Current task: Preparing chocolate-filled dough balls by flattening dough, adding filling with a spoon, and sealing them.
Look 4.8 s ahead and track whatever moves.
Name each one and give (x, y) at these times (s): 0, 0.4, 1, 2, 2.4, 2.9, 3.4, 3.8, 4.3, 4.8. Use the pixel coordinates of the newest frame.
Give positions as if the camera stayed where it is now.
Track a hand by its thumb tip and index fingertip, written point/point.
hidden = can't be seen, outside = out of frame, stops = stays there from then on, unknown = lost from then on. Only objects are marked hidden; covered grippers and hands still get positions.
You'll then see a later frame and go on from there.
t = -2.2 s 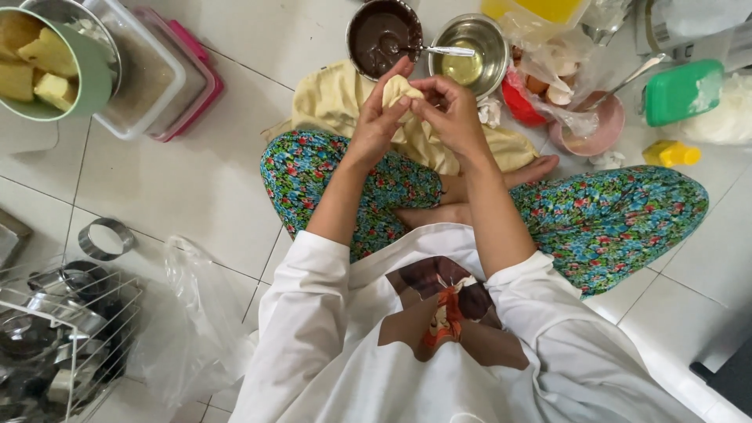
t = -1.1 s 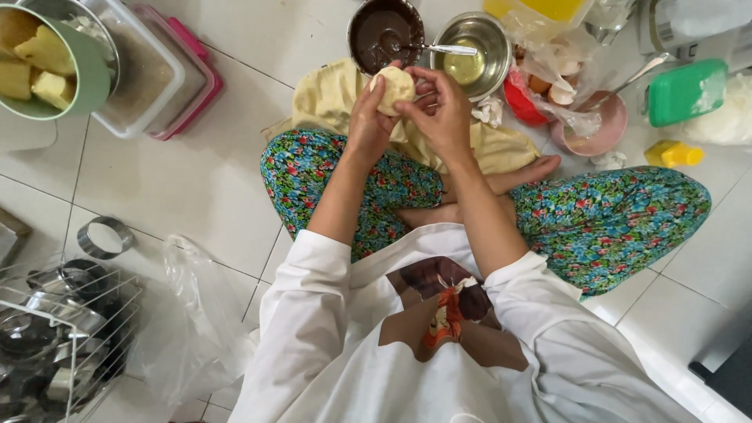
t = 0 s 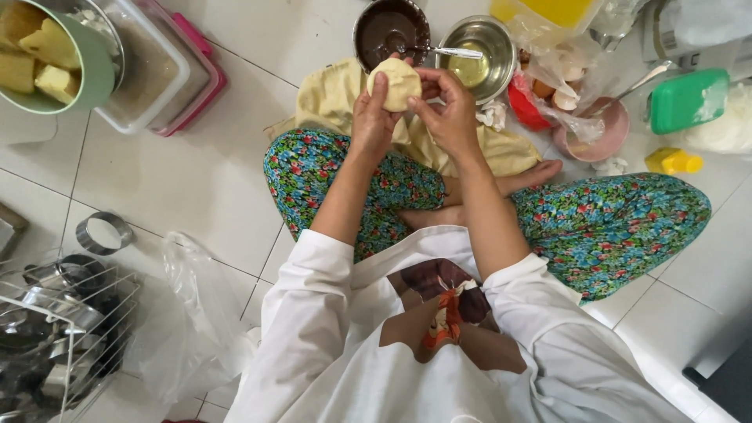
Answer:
pale round piece of dough: (395, 85) (402, 88) (353, 80) (336, 79) (342, 75) (355, 53) (366, 50) stops
metal spoon: (436, 49) (436, 49) (429, 48) (428, 66) (438, 55) (442, 43) (443, 41) (435, 50) (425, 59) (437, 54)
left hand: (382, 76)/(395, 59) (387, 78)/(398, 51) (329, 75)/(347, 61) (293, 83)/(319, 57) (299, 78)/(326, 53) (308, 55)/(340, 30) (314, 52)/(354, 25) stops
right hand: (408, 101)/(415, 71) (407, 76)/(409, 63) (451, 58)/(451, 48) (445, 61)/(438, 58) (475, 48)/(466, 49) (490, 46)/(479, 44) (487, 47)/(475, 41) (465, 62)/(460, 52) (455, 70)/(450, 63) (472, 66)/(466, 56)

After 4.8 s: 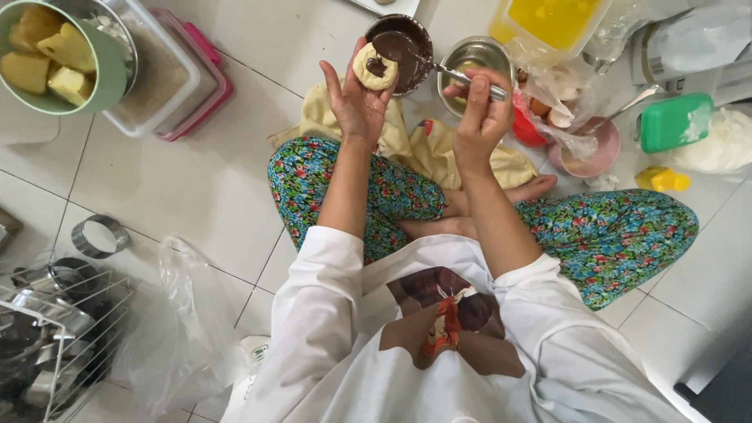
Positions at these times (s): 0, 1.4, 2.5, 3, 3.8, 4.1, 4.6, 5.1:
pale round piece of dough: (375, 67) (401, 76) (426, 116) (434, 141) (440, 135) (435, 132) (449, 127) (449, 133)
left hand: (321, 67)/(364, 40) (402, 114)/(386, 45) (407, 119)/(410, 93) (416, 132)/(423, 128) (406, 138)/(416, 125) (396, 128)/(406, 125) (430, 150)/(436, 106) (435, 149)/(430, 113)
right hand: (476, 82)/(471, 72) (446, 96)/(453, 60) (442, 133)/(441, 111) (458, 134)/(447, 113) (468, 138)/(462, 131) (467, 139)/(465, 131) (439, 149)/(468, 110) (457, 151)/(474, 124)

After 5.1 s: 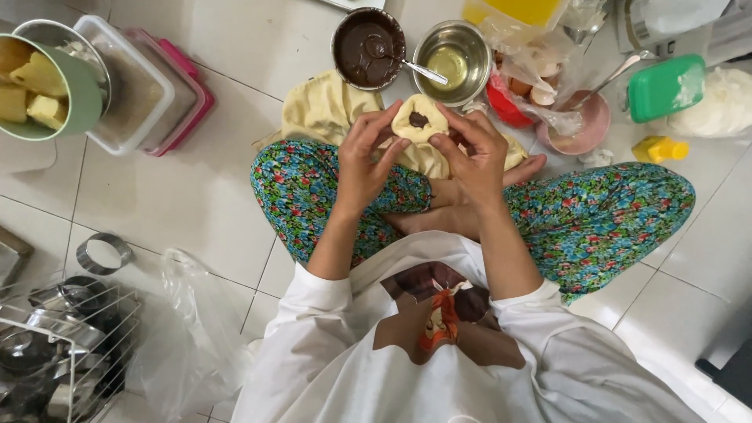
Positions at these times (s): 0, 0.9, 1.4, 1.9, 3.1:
pale round piece of dough: (419, 120) (427, 141) (418, 149) (416, 159) (418, 134)
left hand: (407, 137)/(397, 102) (421, 163)/(421, 137) (418, 153)/(418, 140) (423, 165)/(414, 119) (411, 133)/(415, 107)
right hand: (431, 137)/(445, 108) (433, 153)/(439, 121) (430, 155)/(428, 138) (428, 163)/(425, 154) (437, 133)/(434, 122)

